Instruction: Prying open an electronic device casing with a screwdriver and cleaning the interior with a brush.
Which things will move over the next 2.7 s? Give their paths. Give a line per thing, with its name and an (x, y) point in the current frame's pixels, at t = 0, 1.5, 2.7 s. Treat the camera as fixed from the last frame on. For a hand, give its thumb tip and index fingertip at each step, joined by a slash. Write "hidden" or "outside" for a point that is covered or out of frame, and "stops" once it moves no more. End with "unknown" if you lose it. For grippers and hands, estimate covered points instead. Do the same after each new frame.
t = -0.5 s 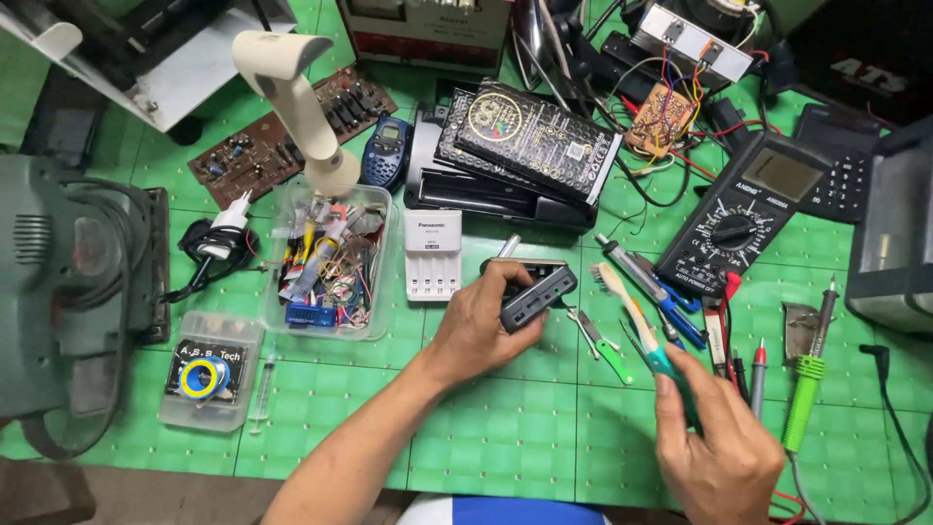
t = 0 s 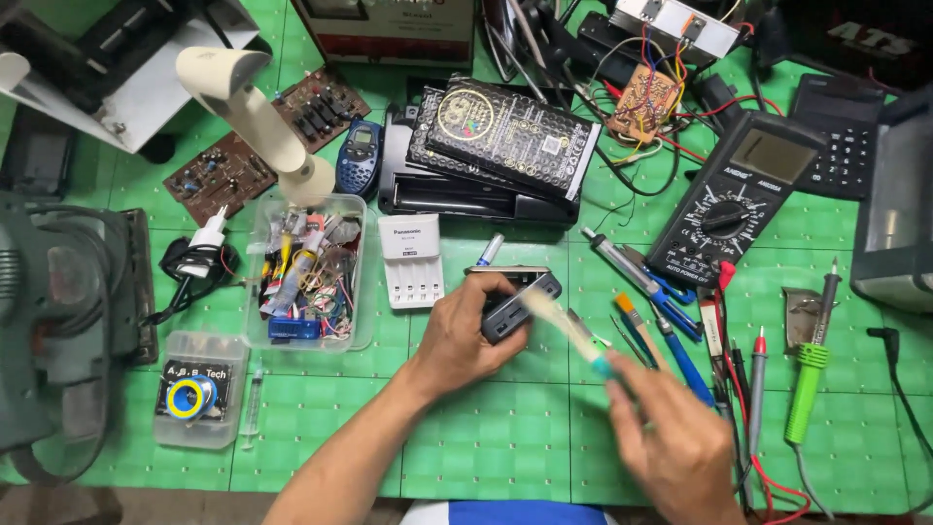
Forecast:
white and teal toothbrush: (590, 353) (575, 359) (608, 368)
right hand: (609, 389)/(613, 357) (597, 389)/(595, 361) (622, 399)/(632, 374)

